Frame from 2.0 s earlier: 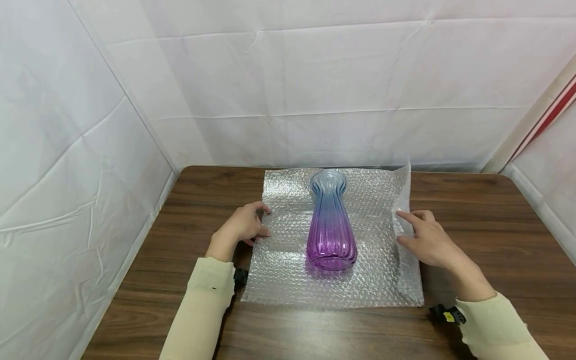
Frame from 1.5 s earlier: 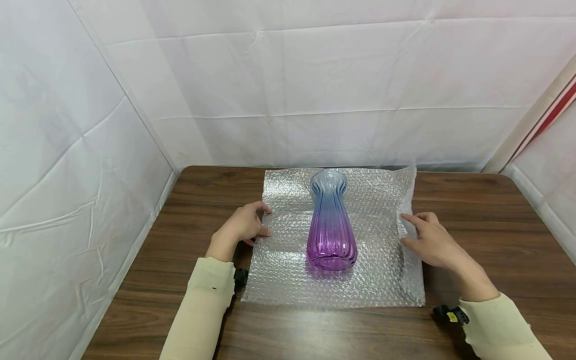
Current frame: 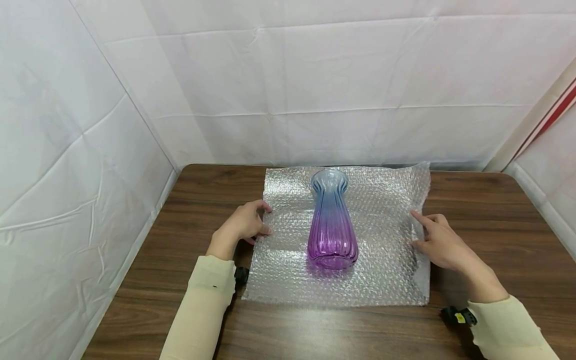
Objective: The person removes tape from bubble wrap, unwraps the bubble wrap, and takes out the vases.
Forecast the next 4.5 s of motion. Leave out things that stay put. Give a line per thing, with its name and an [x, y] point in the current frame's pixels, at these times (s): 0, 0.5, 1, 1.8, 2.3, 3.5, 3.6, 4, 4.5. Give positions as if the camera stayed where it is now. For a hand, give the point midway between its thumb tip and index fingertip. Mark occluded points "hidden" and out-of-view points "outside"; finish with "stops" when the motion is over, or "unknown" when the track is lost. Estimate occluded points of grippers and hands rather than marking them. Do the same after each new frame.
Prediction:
right hand: [410, 224] [415, 226] [420, 228] [424, 228] [425, 229] [428, 232] stops

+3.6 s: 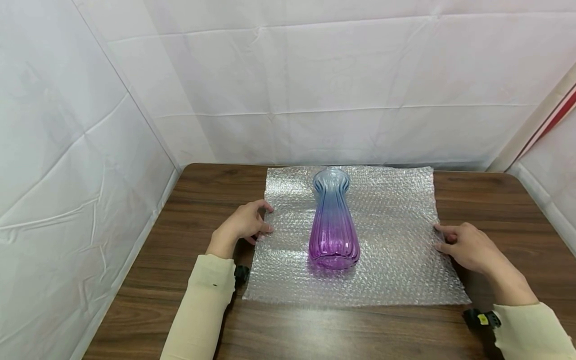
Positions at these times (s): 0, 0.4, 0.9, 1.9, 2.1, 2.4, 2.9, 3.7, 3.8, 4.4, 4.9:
left hand: [277, 219] [277, 219] [277, 219] [277, 219] [277, 219] [277, 219] [277, 219] [277, 218] [276, 218] [270, 214] [276, 195]
right hand: [431, 232] [432, 233] [432, 233] [433, 234] [432, 234] [433, 233] [432, 233] [431, 232] [432, 232] [434, 227] [421, 209]

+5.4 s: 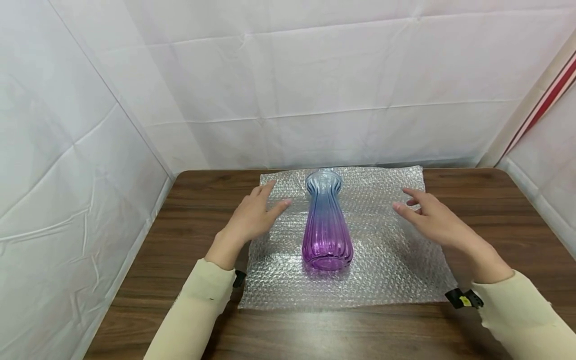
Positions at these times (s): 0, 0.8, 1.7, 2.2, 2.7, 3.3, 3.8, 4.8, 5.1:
blue and purple glass vase: [326, 222] [326, 222] [326, 223] [325, 222] [325, 222] [325, 222] [318, 215] [287, 203] [276, 198]
left hand: [285, 189] [307, 187] [319, 192] [320, 196] [320, 197] [321, 198] [315, 190] [284, 179] [272, 179]
right hand: [396, 195] [359, 193] [337, 196] [335, 196] [334, 196] [333, 195] [326, 187] [295, 175] [286, 174]

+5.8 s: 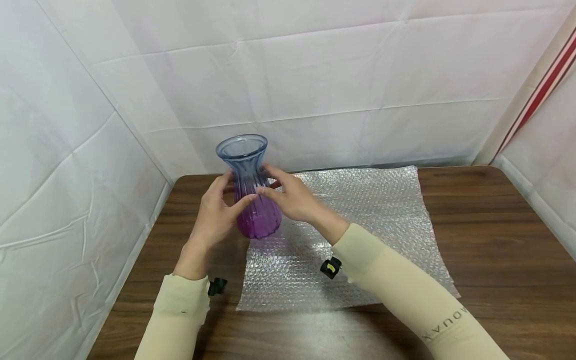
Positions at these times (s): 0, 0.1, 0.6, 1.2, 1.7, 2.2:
blue and purple glass vase: [253, 192] [251, 191] [239, 185] [230, 184] [224, 183] hidden
left hand: [251, 182] [250, 183] [240, 183] [230, 181] [226, 180] unknown
right hand: [264, 175] [263, 176] [252, 173] [244, 171] [240, 172] unknown

